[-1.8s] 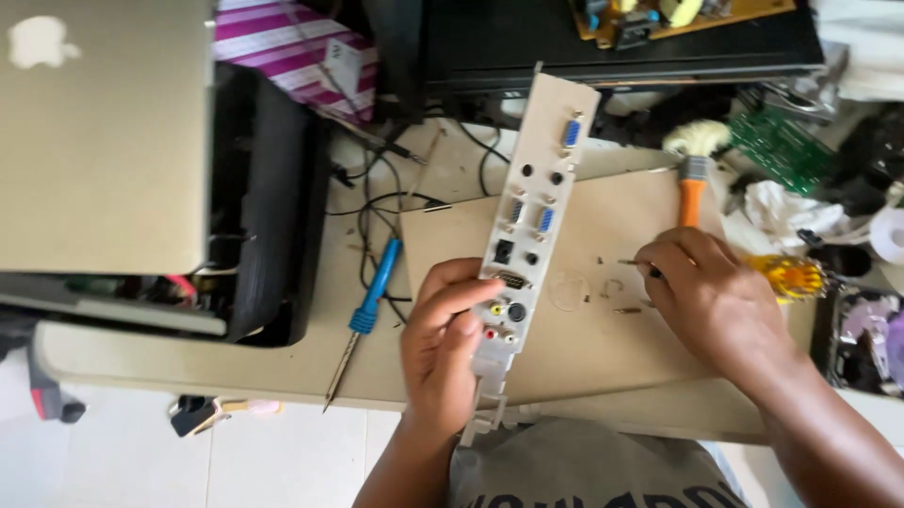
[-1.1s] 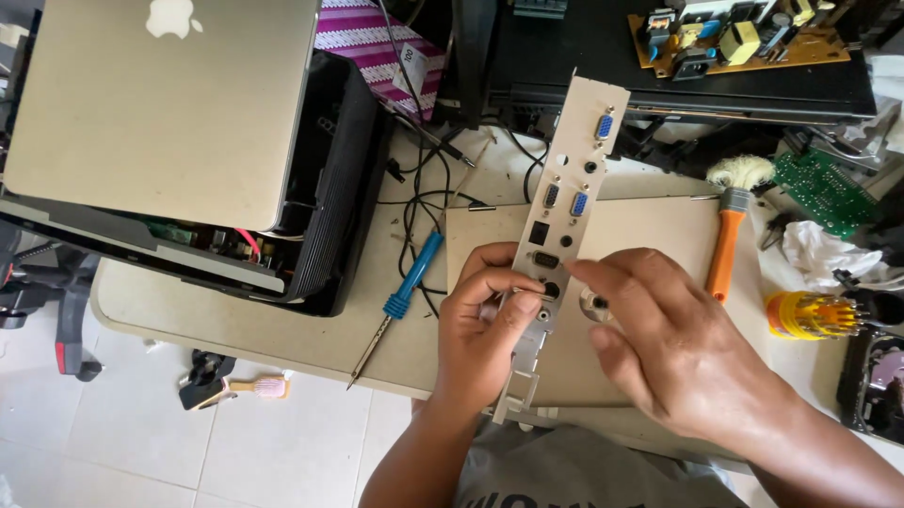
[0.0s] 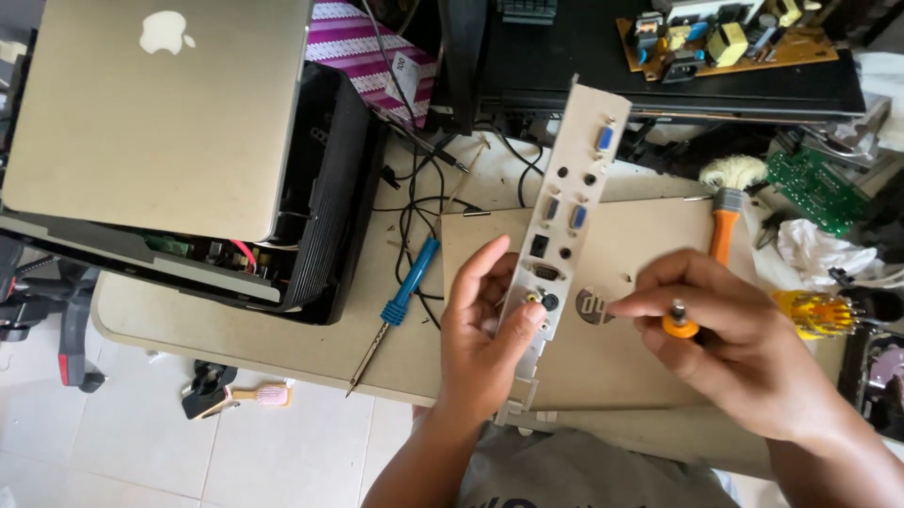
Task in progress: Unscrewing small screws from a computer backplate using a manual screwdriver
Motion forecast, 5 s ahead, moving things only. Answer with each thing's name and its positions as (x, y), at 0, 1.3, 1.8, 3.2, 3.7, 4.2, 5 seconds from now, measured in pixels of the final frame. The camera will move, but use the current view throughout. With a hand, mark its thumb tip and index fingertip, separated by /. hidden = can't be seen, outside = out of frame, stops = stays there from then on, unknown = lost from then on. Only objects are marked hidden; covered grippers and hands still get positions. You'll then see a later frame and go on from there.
metal backplate with ports: (557, 246) (576, 248) (576, 246) stops
orange and black screwdriver: (679, 320) (688, 307) (672, 310) (622, 305) (639, 298) (640, 295) (640, 306)
left hand: (537, 309)/(506, 240) (548, 320)/(533, 250) (548, 317)/(535, 247) (549, 307)/(530, 241) stops
right hand: (651, 330)/(615, 312) (747, 347)/(778, 295) (729, 361)/(751, 306) (627, 357)/(635, 281) (668, 356)/(690, 303) (720, 367)/(691, 280) (720, 350)/(697, 304)

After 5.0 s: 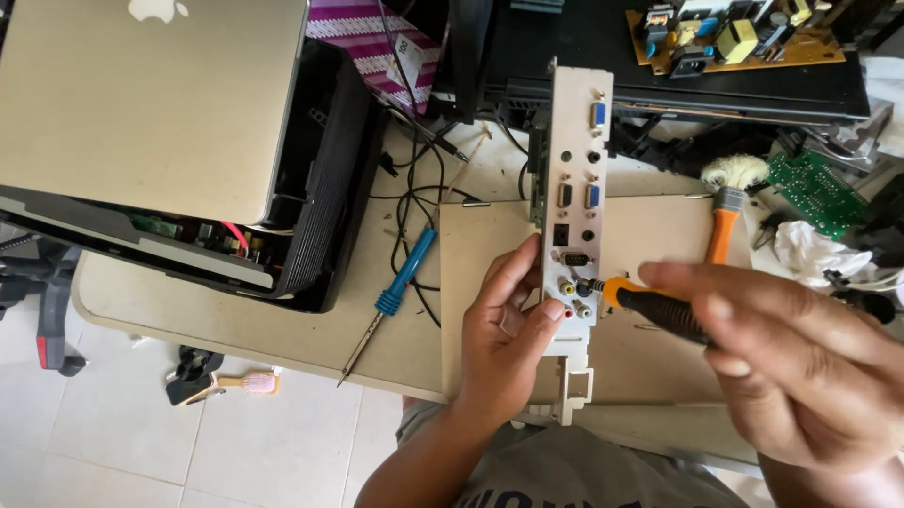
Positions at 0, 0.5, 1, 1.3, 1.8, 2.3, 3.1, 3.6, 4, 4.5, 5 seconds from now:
metal backplate with ports: (575, 236) (572, 232) (582, 236) (583, 234) (570, 230) (565, 233) (551, 223) (557, 229) (570, 233) stops
orange and black screwdriver: (647, 305) (641, 315) (646, 312) (656, 305) (644, 303) (637, 306) (632, 295) (679, 276) (734, 280) (744, 305) (699, 278)
right hand: (728, 352)/(708, 304) (674, 380)/(697, 336) (653, 369)/(670, 339) (707, 346)/(705, 295) (634, 331)/(689, 306) (635, 331)/(666, 300) (664, 334)/(678, 296) (736, 301)/(748, 253) (751, 279)/(751, 257) (763, 318)/(777, 285) (708, 293)/(741, 281)

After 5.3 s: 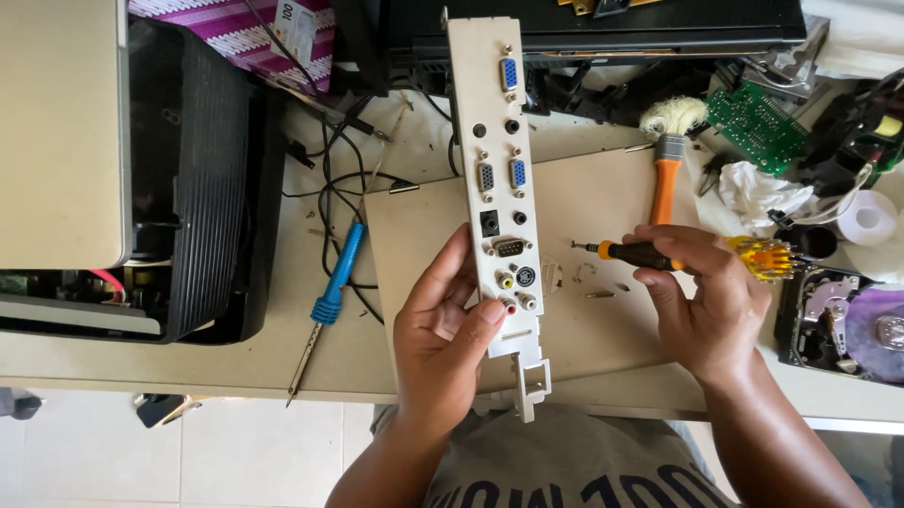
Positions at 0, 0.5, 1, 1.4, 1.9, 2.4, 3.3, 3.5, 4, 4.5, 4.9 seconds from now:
metal backplate with ports: (504, 220) (508, 220) (496, 223) (495, 225) (483, 233) (493, 238) (497, 238) (495, 234) stops
orange and black screwdriver: (630, 253) (705, 279) (634, 254) (618, 247) (616, 245) (614, 253) (605, 274) (604, 278) (610, 285) (608, 312) (593, 345)
small dark screw: (573, 244) (577, 298) (519, 296) (515, 295) (515, 296) (514, 297) (488, 302) stops
left hand: (495, 308)/(463, 231) (501, 308)/(470, 229) (491, 311)/(460, 229) (486, 313)/(456, 231) (482, 315)/(501, 310) (479, 313)/(512, 316) (480, 324)/(490, 289) (473, 320)/(494, 273) (470, 317)/(486, 274) stops
right hand: (642, 266)/(669, 250) (795, 298)/(814, 246) (717, 260)/(723, 199) (692, 243)/(688, 196) (682, 236)/(680, 195) (682, 256)/(692, 203) (674, 289)/(697, 234) (675, 293)/(696, 236) (686, 304)/(713, 258) (676, 333)/(718, 313) (630, 356)/(696, 385)

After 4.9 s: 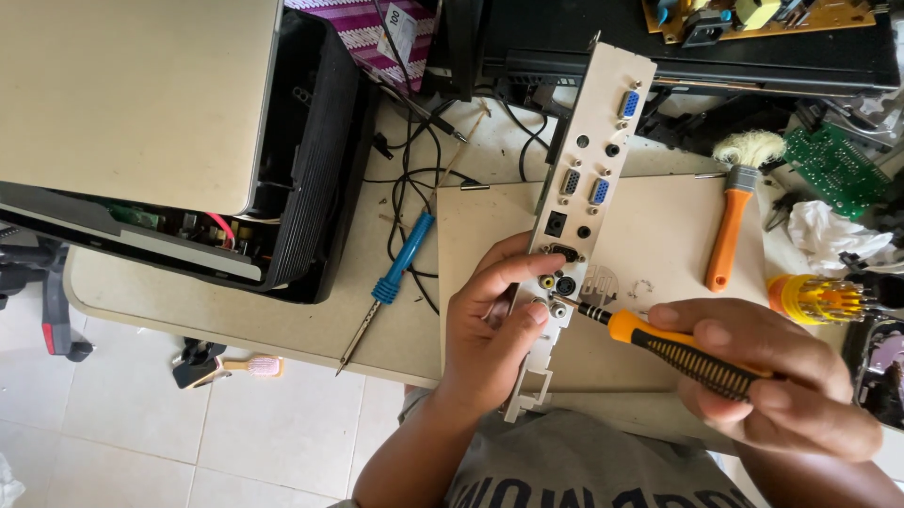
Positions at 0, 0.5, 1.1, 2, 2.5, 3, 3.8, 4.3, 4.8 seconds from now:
metal backplate with ports: (569, 229) (569, 229) (575, 234) (562, 242) (559, 240) (531, 221) (515, 210) (520, 217) (587, 242)
orange and black screwdriver: (661, 346) (658, 368) (658, 302) (623, 285) (629, 290) (738, 312) (567, 388) (576, 384) (670, 301)
small dark screw: (555, 296) (553, 302) hidden hidden hidden (545, 359) hidden hidden hidden
left hand: (544, 303)/(560, 265) (545, 304)/(560, 265) (567, 316)/(570, 279) (546, 304)/(551, 284) (538, 311)/(549, 284) (518, 293)/(518, 250) (498, 277)/(499, 240) (509, 282)/(508, 246) (564, 329)/(552, 240)
right hand: (695, 363)/(769, 389) (691, 429)/(739, 428) (711, 338)/(746, 286) (682, 293)/(675, 262) (684, 309)/(691, 270) (827, 363)/(818, 292) (545, 403)/(553, 393) (564, 391)/(548, 381) (612, 315)/(598, 312)

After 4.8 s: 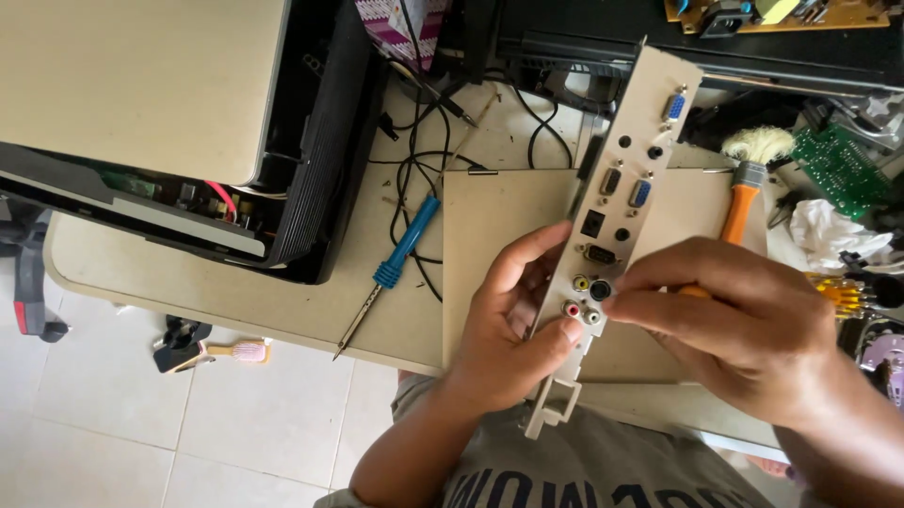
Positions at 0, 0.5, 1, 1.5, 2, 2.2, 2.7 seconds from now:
orange and black screwdriver: (692, 294) hidden hidden hidden hidden hidden (800, 292)
left hand: (580, 320)/(568, 229) (585, 334)/(570, 228) (575, 325)/(556, 223) (570, 315)/(553, 216) stops
right hand: (631, 307)/(616, 304) (613, 319)/(593, 312) (596, 333)/(588, 326) (607, 331)/(593, 367) (620, 349)/(612, 369) (613, 326)/(622, 325) (850, 276)/(849, 270)

